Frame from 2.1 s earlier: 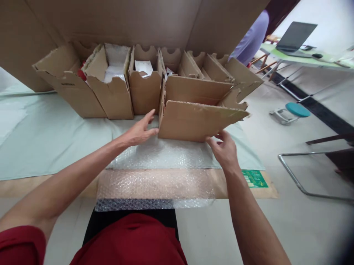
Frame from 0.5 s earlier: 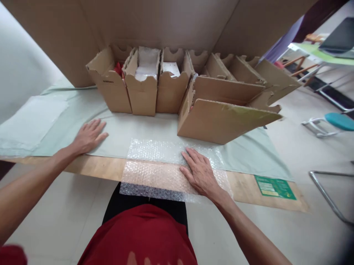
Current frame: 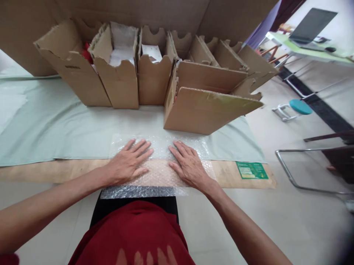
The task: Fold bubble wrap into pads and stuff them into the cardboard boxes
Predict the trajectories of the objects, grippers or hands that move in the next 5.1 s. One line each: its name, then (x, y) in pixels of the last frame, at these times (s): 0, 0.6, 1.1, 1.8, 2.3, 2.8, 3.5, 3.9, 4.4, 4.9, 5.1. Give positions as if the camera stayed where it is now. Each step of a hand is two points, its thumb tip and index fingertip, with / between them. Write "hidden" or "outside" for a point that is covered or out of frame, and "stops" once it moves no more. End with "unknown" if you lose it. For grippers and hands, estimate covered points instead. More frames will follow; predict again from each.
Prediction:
clear bubble wrap sheet: (158, 165) (158, 165) (162, 167) (164, 157) (166, 155) (164, 157) (164, 156) (152, 149) (135, 158) (136, 166) (133, 162)
left hand: (146, 168)/(151, 151) (127, 163)/(131, 143) (118, 184)/(132, 177) (125, 150)/(119, 154) (130, 147)/(126, 136) (157, 176)/(162, 158) (128, 150)/(125, 149) (100, 124)/(100, 123) (105, 115)/(106, 115) (122, 143)/(139, 139) (102, 184)/(129, 170)
right hand: (173, 161)/(172, 148) (199, 161)/(198, 148) (209, 185)/(201, 174) (208, 155)/(209, 156) (205, 151)/(207, 151) (189, 170)/(184, 160) (205, 155)/(212, 156) (190, 162)/(189, 155) (164, 185)/(157, 162) (136, 216)/(130, 205) (139, 212)/(130, 197)

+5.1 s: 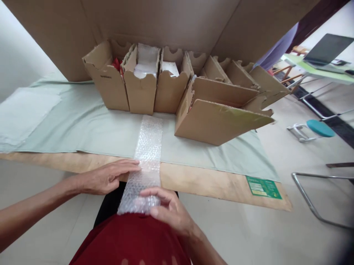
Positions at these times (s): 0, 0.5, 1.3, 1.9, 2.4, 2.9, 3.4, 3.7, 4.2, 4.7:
clear bubble wrap sheet: (145, 162) (148, 142) (149, 143) (150, 139) (148, 156) (178, 165) outside (248, 104) (235, 111) (227, 112)
left hand: (114, 179)/(140, 170) (132, 167)/(138, 152) (134, 158)/(140, 156) (138, 140)/(136, 134) (146, 152)/(145, 140) (174, 160)/(177, 140) (200, 115)/(207, 119) (196, 121)/(206, 123) stops
right hand: (150, 206)/(140, 194) (155, 141)/(158, 135) (154, 157)/(151, 155) (155, 154)/(149, 147) (159, 152)/(158, 149) (179, 165)/(178, 159) outside (258, 101)/(252, 99) (250, 110)/(250, 112) (229, 112)/(230, 110)

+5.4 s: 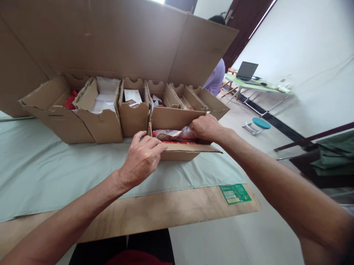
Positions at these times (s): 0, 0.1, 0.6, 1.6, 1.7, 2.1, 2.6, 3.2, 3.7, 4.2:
clear bubble wrap sheet: (187, 133) (185, 133) (193, 131) (155, 145) (144, 133) (145, 140) (124, 157) (80, 168) (11, 116) (28, 103)
cardboard box with snack packets: (179, 137) (178, 137) (179, 137) (130, 160) (116, 151) (121, 157) (92, 166) (26, 177) outside outside
left hand: (156, 148)/(165, 149) (157, 147)/(167, 144) (163, 142)/(153, 125) (88, 178)/(96, 160) (75, 173)/(83, 150) (82, 172)/(93, 159) (50, 172)/(57, 156) outside outside (20, 137)/(16, 127)
right hand: (191, 128)/(192, 130) (191, 129)/(192, 130) (205, 145)/(201, 131) (162, 173)/(165, 151) (153, 166)/(157, 143) (153, 172)/(157, 151) (140, 187)/(143, 164) (94, 186)/(88, 167) (44, 158)/(46, 134) (48, 154)/(54, 136)

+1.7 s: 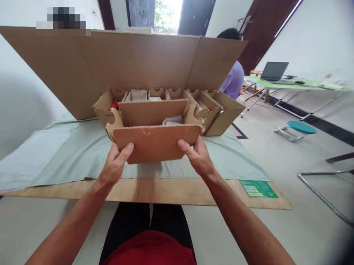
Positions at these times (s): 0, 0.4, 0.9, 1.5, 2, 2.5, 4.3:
clear bubble wrap sheet: (173, 121) (173, 129) (155, 144) (125, 151) (87, 117) (93, 110) hidden
cardboard box with snack packets: (155, 133) (155, 138) (132, 143) (94, 147) (74, 122) (80, 115) (86, 118)
left hand: (132, 144)/(132, 135) (133, 147)/(135, 143) (112, 148)/(112, 141) (84, 159)/(77, 147) (59, 124)/(73, 123) (89, 131)/(85, 125) (95, 193)/(100, 178)
right hand: (181, 140)/(181, 131) (179, 147)/(181, 138) (167, 167)/(168, 151) (133, 165)/(129, 152) (99, 146)/(101, 130) (100, 144)/(103, 132) (146, 180)/(143, 169)

